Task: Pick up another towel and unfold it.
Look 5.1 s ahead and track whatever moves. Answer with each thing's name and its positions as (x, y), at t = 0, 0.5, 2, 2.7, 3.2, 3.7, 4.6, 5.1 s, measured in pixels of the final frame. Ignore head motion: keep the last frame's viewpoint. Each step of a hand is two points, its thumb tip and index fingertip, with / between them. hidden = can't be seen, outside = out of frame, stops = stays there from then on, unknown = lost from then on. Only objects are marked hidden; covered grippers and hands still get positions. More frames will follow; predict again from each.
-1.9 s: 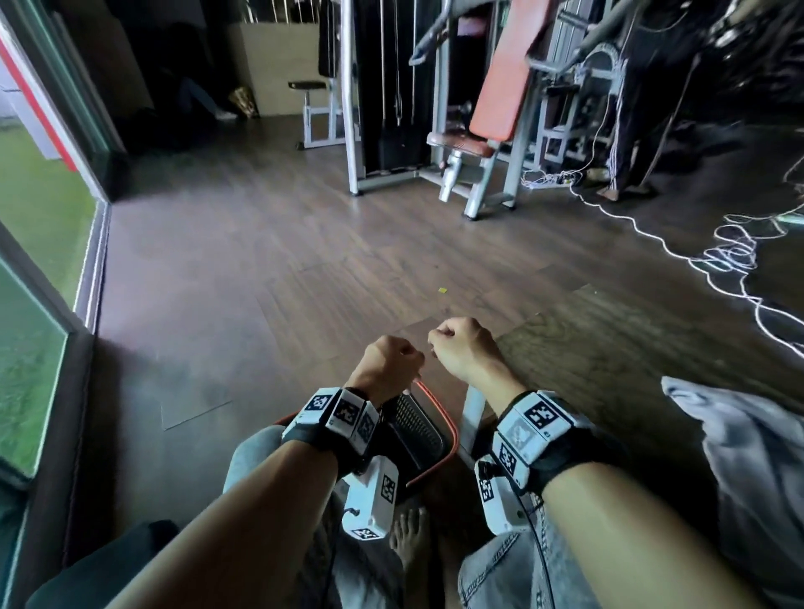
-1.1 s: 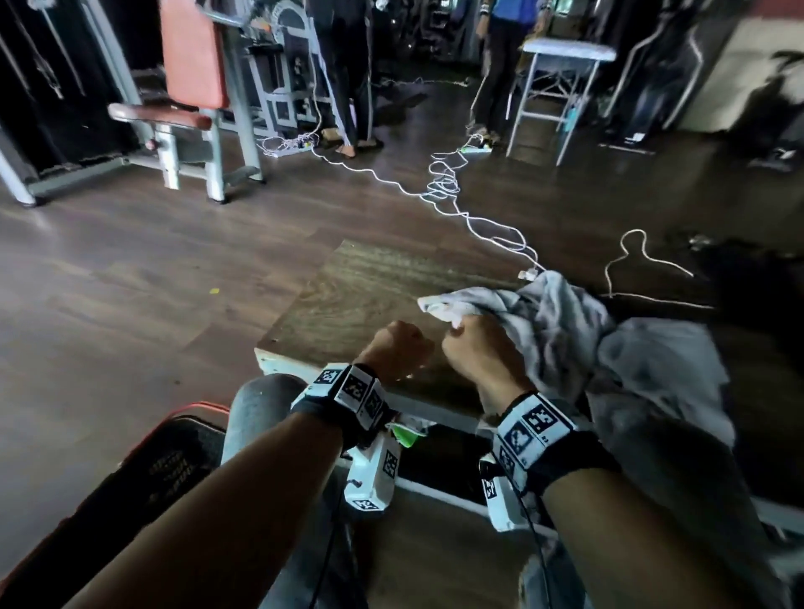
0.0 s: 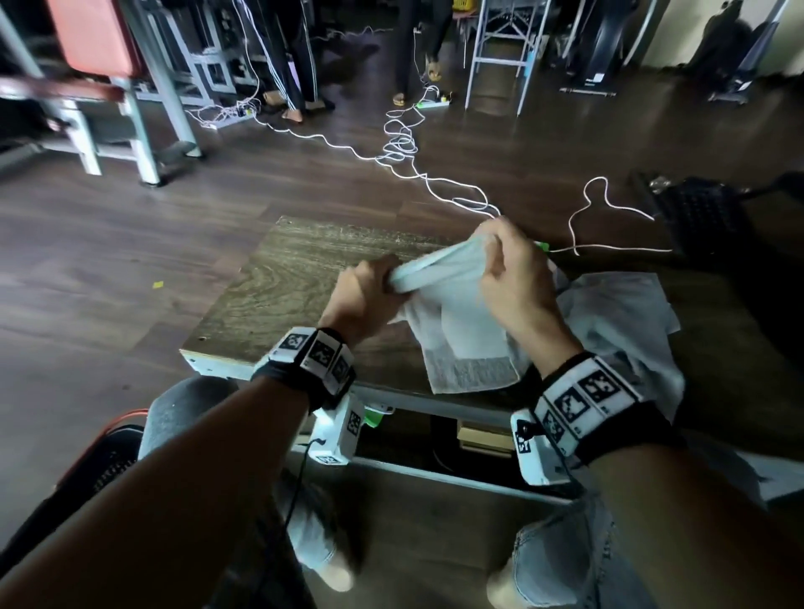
white towel with checkered stripe: (446, 279) (429, 293) (380, 588) (438, 475) (415, 372) (388, 204) (352, 120) (362, 113)
left hand: (408, 297)/(397, 289) (369, 232)/(345, 220) (457, 296)/(415, 271) (426, 256)/(421, 261) (399, 342)/(383, 359) (390, 234)/(385, 240) (302, 155)/(306, 164) (312, 159)/(312, 160)
right hand: (495, 241)/(478, 240) (506, 220)/(502, 198) (447, 252)/(439, 250) (457, 268)/(451, 254) (477, 340)/(477, 352) (439, 237)/(427, 240) (449, 139)/(444, 141) (478, 190)/(469, 195)

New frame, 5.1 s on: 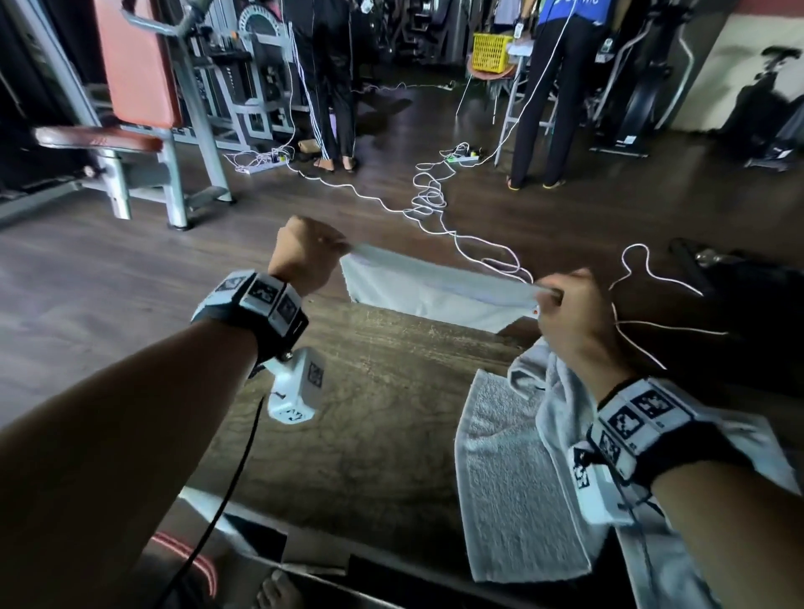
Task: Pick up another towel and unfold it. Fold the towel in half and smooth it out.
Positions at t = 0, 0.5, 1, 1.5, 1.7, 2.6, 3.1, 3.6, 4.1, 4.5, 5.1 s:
white towel with checkered stripe: (437, 293) (430, 417) (414, 593) (418, 494) (425, 452) (425, 433) (435, 496) (479, 532) (477, 490) (465, 486) (452, 483)
left hand: (344, 256)/(344, 255) (287, 414)/(277, 431) (273, 575)/(259, 571) (313, 408)/(304, 414) (344, 347)/(327, 357) (362, 362)/(363, 356) (359, 468)/(359, 455) (507, 492)/(510, 472) (512, 434)/(511, 421) (480, 442)/(485, 430) (474, 426)/(471, 415)
right hand: (544, 307)/(531, 309) (559, 458)/(549, 443) outside/(574, 580) (543, 417)/(539, 409) (530, 362)/(529, 371) (495, 364)/(498, 359) (532, 461)/(524, 453) (528, 480)/(529, 473) (508, 423)/(521, 417) (485, 424)/(496, 415) (476, 410)/(481, 398)

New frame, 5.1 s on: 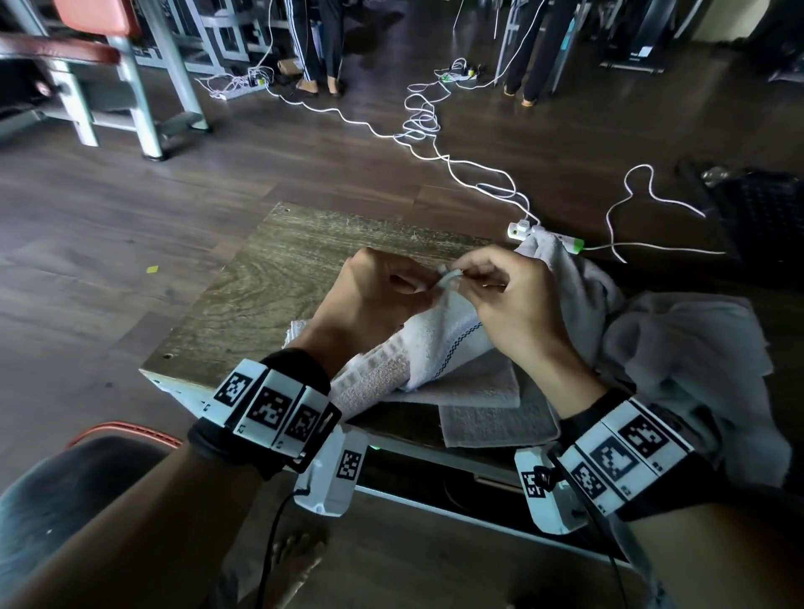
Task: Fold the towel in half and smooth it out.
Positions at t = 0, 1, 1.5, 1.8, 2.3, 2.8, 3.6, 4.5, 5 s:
white towel with checkered stripe: (421, 352) (428, 354) (426, 354) (436, 337) (405, 342) (399, 340) (400, 334) (377, 186) (378, 422)
left hand: (442, 293)/(441, 285) (439, 302)/(433, 280) (448, 317)/(433, 326) (414, 322)/(412, 310) (311, 328)/(307, 323) (299, 321)/(294, 314) (258, 303)/(280, 304) (153, 172)/(189, 163) (221, 432)/(236, 431)
right hand: (447, 283)/(452, 270) (446, 288)/(443, 280) (458, 277)/(454, 273) (509, 253)/(506, 248) (528, 262)/(525, 259) (520, 266)/(519, 263) (525, 265)/(523, 262) (552, 173)/(548, 175) (549, 386)/(543, 391)

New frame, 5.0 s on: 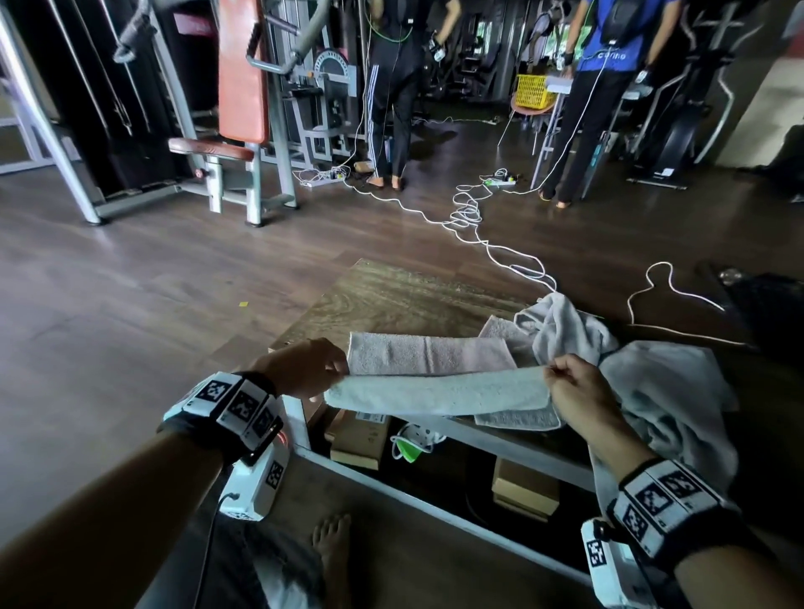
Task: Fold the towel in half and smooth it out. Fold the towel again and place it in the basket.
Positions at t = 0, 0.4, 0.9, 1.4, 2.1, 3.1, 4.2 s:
white towel with checkered stripe: (433, 379) (432, 374) (432, 367) (430, 372) (420, 269) (407, 348) (404, 356)
left hand: (341, 370)/(345, 375) (336, 341)/(341, 345) (350, 328)/(355, 333) (361, 338)/(356, 339) (337, 276)/(337, 269) (332, 340)/(318, 359) (406, 352)/(404, 331)
right hand: (545, 370)/(541, 373) (527, 345)/(526, 348) (499, 325)/(498, 330) (489, 342)/(491, 339) (498, 292)/(501, 282) (489, 351)/(494, 359) (406, 367)/(414, 336)

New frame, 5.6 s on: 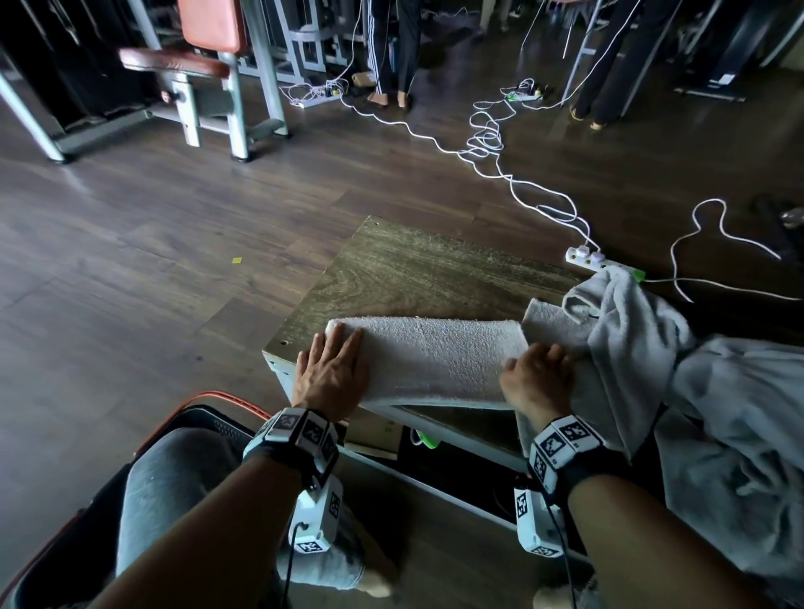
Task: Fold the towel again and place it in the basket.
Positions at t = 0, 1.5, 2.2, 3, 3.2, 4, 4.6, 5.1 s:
white towel with checkered stripe: (430, 360) (460, 352) (451, 385) (458, 371) (455, 368) (457, 370) (447, 363) (446, 366)
left hand: (364, 358)/(360, 328) (422, 366)/(431, 333) (430, 361)/(416, 374) (426, 340)/(413, 343) (418, 337)/(409, 343) (451, 346)/(445, 325) (443, 373)/(441, 337) (426, 366)/(412, 331)
right hand: (514, 361)/(535, 358) (430, 440)/(445, 382) (480, 373)/(478, 399) (482, 345)/(495, 370) (485, 342)/(494, 358) (480, 390)/(482, 378) (447, 375)/(459, 344) (453, 383)/(487, 349)

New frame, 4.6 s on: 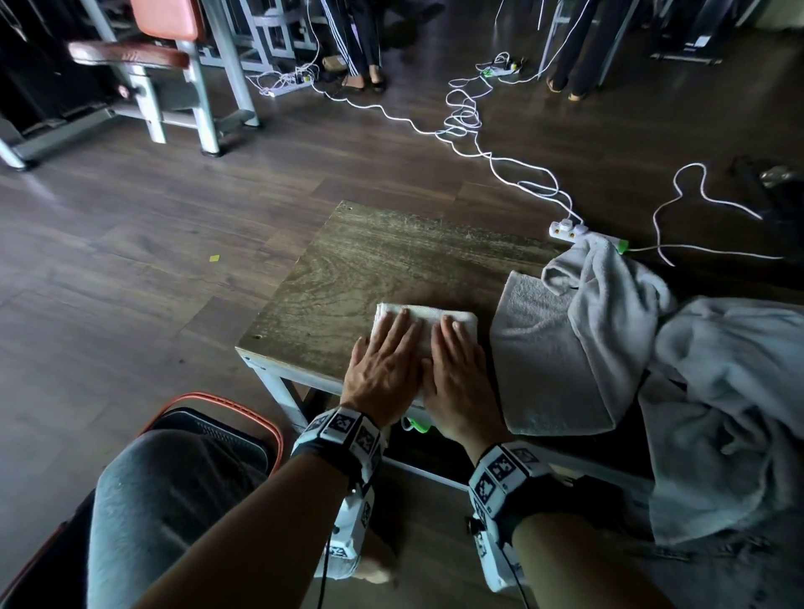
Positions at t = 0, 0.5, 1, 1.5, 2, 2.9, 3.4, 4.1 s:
white towel with checkered stripe: (425, 345) (424, 348) (422, 360) (415, 360) (321, 392) (169, 531) (196, 490) (183, 487)
left hand: (422, 356)/(419, 319) (405, 349)/(388, 315) (399, 362)/(379, 352) (369, 333)/(365, 337) (273, 356)/(274, 355) (145, 546)/(120, 552) (197, 503)/(198, 501) (154, 459)/(163, 464)
right hand: (426, 357)/(438, 325) (433, 364)/(467, 328) (441, 375)/(480, 343) (441, 350)/(431, 327) (364, 342)/(370, 327) (188, 480)/(182, 463) (214, 467)/(211, 459) (178, 442)/(188, 441)

